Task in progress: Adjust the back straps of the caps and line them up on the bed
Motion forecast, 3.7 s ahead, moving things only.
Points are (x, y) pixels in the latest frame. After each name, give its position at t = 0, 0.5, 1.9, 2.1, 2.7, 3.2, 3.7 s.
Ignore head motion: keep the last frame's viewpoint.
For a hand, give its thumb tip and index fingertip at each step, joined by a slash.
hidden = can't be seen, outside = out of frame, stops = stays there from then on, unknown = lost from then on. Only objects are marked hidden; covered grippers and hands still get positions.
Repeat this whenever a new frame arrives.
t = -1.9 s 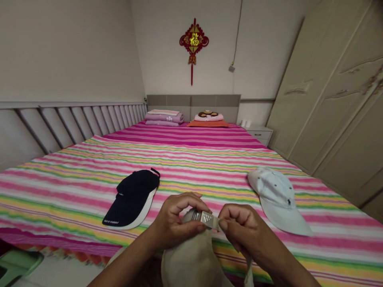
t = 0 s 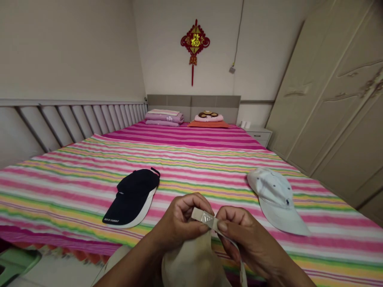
beige baseball cap: (194, 263) (193, 262) (206, 264) (206, 266) (204, 267) (200, 266) (203, 264)
left hand: (210, 230)/(211, 216) (210, 228)/(210, 214) (204, 207)/(212, 205) (207, 211)/(208, 220) (209, 221)/(208, 228) (209, 221)/(206, 231) (208, 219)/(208, 228)
right hand: (218, 220)/(221, 231) (215, 219)/(221, 230) (217, 215)/(225, 224) (215, 217)/(223, 226) (219, 226)/(223, 231) (216, 226)/(221, 233) (215, 223)/(219, 229)

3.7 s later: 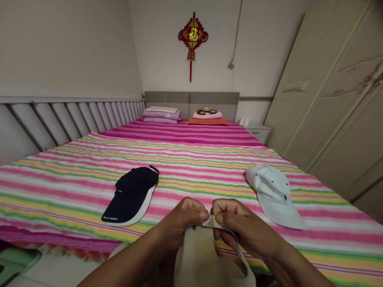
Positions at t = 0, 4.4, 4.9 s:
beige baseball cap: (202, 260) (224, 220) (223, 221)
left hand: (208, 215)/(208, 224) (185, 202)/(206, 203) (193, 251)/(203, 235)

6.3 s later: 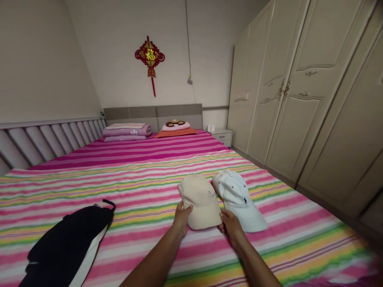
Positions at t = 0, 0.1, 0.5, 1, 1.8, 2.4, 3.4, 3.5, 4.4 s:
beige baseball cap: (200, 201) (200, 202) (200, 193) (202, 201) (201, 206) stops
dark navy baseball cap: (67, 246) (67, 246) (67, 246) (67, 246) (67, 246) (67, 246) (67, 257) (67, 257) (120, 226)
left hand: (193, 203)/(188, 198) (194, 205)/(187, 199) (193, 197)/(186, 190) (195, 205)/(189, 198) (191, 212)/(189, 209) (154, 258)/(158, 247) outside outside outside/(75, 262)
right hand: (218, 212)/(218, 211) (219, 213)/(219, 210) (218, 205)/(217, 202) (222, 215)/(218, 212) (222, 222)/(219, 223) (197, 257)/(197, 262) (176, 286)/outside (175, 285)/outside (160, 263)/(159, 270)

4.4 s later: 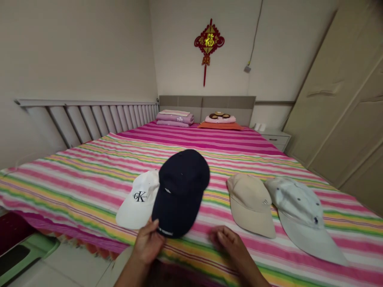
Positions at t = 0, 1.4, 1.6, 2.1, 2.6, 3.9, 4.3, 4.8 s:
dark navy baseball cap: (181, 191) (216, 258) (216, 260) (221, 274) (220, 283) (221, 286) stops
left hand: (160, 220)/(159, 201) (181, 222)/(187, 218) (181, 223)/(186, 215) (190, 236)/(199, 221) (206, 225)/(208, 225) (224, 244)/(223, 226) (221, 242)/(223, 224) (223, 247)/(222, 226)
right hand: (220, 231)/(216, 236) (249, 242)/(240, 229) (253, 250)/(242, 231) (267, 263)/(257, 256) (269, 256)/(260, 260) (246, 239)/(251, 254) (245, 242)/(252, 259) (243, 244)/(250, 259)

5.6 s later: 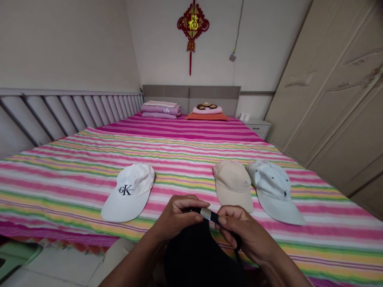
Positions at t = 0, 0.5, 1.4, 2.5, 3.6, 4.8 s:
left hand: (205, 217)/(210, 205) (205, 220)/(210, 208) (206, 220)/(205, 208) (203, 216)/(204, 207) (201, 210)/(200, 203) (204, 217)/(202, 211)
right hand: (217, 215)/(220, 228) (216, 217)/(219, 230) (215, 214)/(216, 222) (211, 212)/(214, 220) (207, 205)/(213, 216) (207, 210)/(211, 210)

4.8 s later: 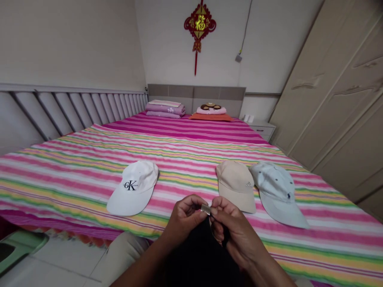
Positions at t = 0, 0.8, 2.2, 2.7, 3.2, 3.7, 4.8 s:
left hand: (208, 213)/(206, 207) (202, 218)/(203, 211) (186, 208)/(196, 201) (196, 208)/(195, 213) (185, 207)/(196, 213) (201, 219)/(201, 221) (185, 208)/(190, 208)
right hand: (212, 206)/(215, 207) (208, 209)/(212, 221) (198, 204)/(206, 212) (195, 208)/(204, 215) (205, 218)/(208, 212) (206, 219)/(209, 212) (218, 227)/(205, 237)

